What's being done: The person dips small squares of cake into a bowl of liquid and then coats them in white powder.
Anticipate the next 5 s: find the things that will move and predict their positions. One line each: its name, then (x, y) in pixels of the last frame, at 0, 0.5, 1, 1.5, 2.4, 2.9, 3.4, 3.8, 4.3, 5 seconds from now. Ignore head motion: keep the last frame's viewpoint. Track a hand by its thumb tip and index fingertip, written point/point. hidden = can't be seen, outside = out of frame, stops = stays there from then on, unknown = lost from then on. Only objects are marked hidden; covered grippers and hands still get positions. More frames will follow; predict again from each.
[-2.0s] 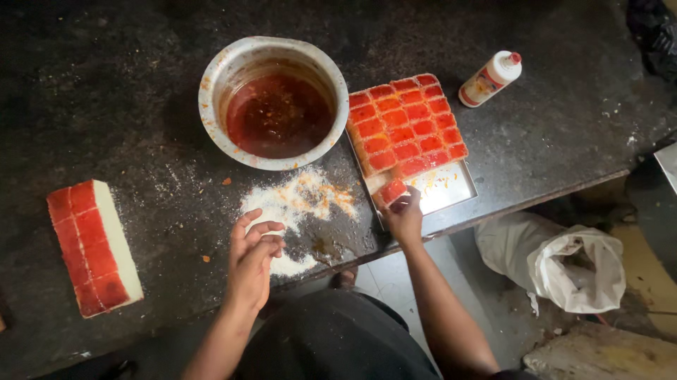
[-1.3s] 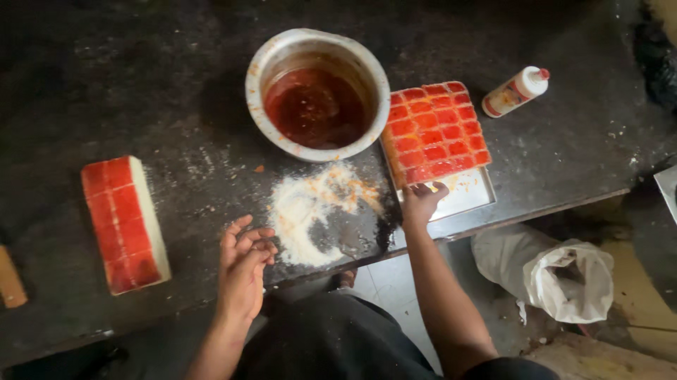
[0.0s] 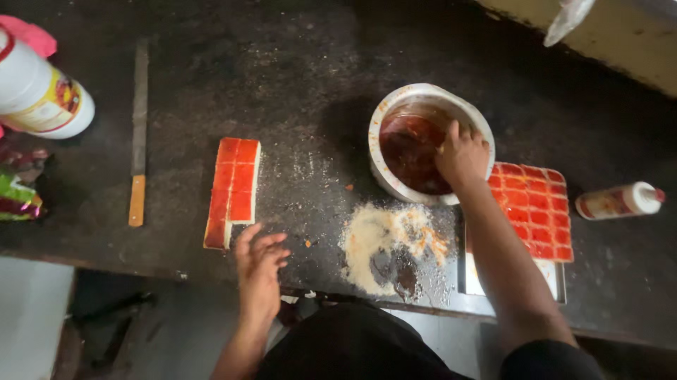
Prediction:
red-topped cake square: (333, 198) (408, 160) (401, 166) (402, 159) (415, 148) (422, 142) (414, 155) (437, 140) (383, 213) (356, 232)
left hand: (274, 251)/(259, 226) (280, 261)/(259, 234) (265, 266)/(244, 237) (279, 254)/(261, 225) (281, 269)/(258, 245) (284, 285)/(258, 261) (302, 272)/(275, 246) (313, 254)/(292, 224) (281, 257)/(270, 225) (265, 258)/(261, 223)
right hand: (434, 151)/(451, 117) (400, 169)/(408, 129) (408, 169)/(413, 132) (407, 160)/(419, 124) (396, 130)/(394, 108) (418, 149)/(425, 117) (417, 160)/(412, 145) (446, 140)/(445, 128) (381, 222)/(392, 198) (362, 229)/(377, 216)

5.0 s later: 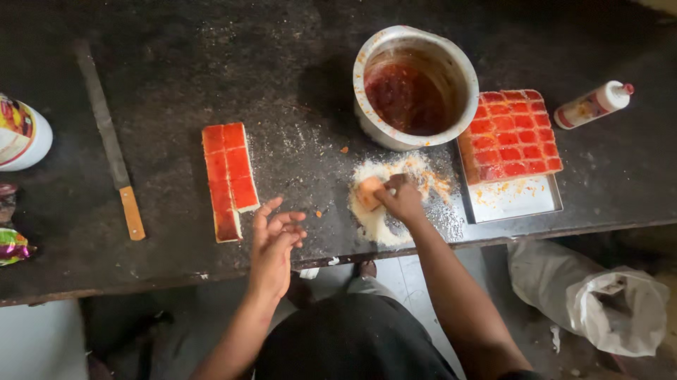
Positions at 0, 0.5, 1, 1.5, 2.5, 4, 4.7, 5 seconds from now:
red-topped cake square: (369, 193) (389, 187) (533, 187) (589, 181) (602, 159) stops
red-topped cake square: (244, 193) (244, 193) (244, 193) (244, 193) (244, 193) (413, 107) (416, 113) (401, 118)
left hand: (293, 233)/(279, 201) (320, 231)/(304, 199) (398, 211)/(385, 180) (459, 204)/(451, 172) (386, 217)/(365, 188) unknown
right hand: (373, 190)/(384, 175) (373, 195)/(384, 168) (490, 211)/(488, 189) (533, 201)/(562, 183) (513, 172)/(546, 158) (418, 112)/(418, 75) (415, 117)/(417, 82) (401, 125)/(402, 94)

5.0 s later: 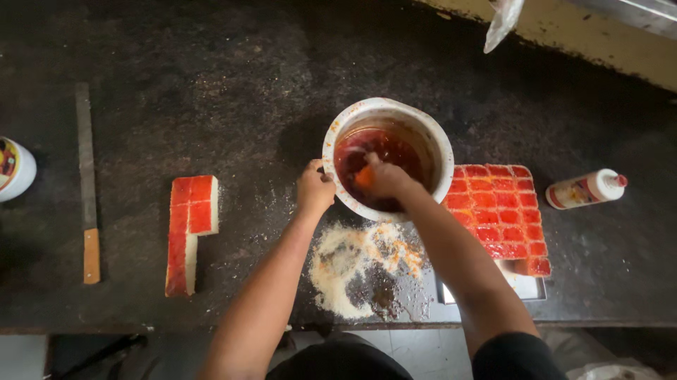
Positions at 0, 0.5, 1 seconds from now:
right hand: (366, 184)/(374, 153) (371, 179)/(387, 142) (372, 171)/(387, 136)

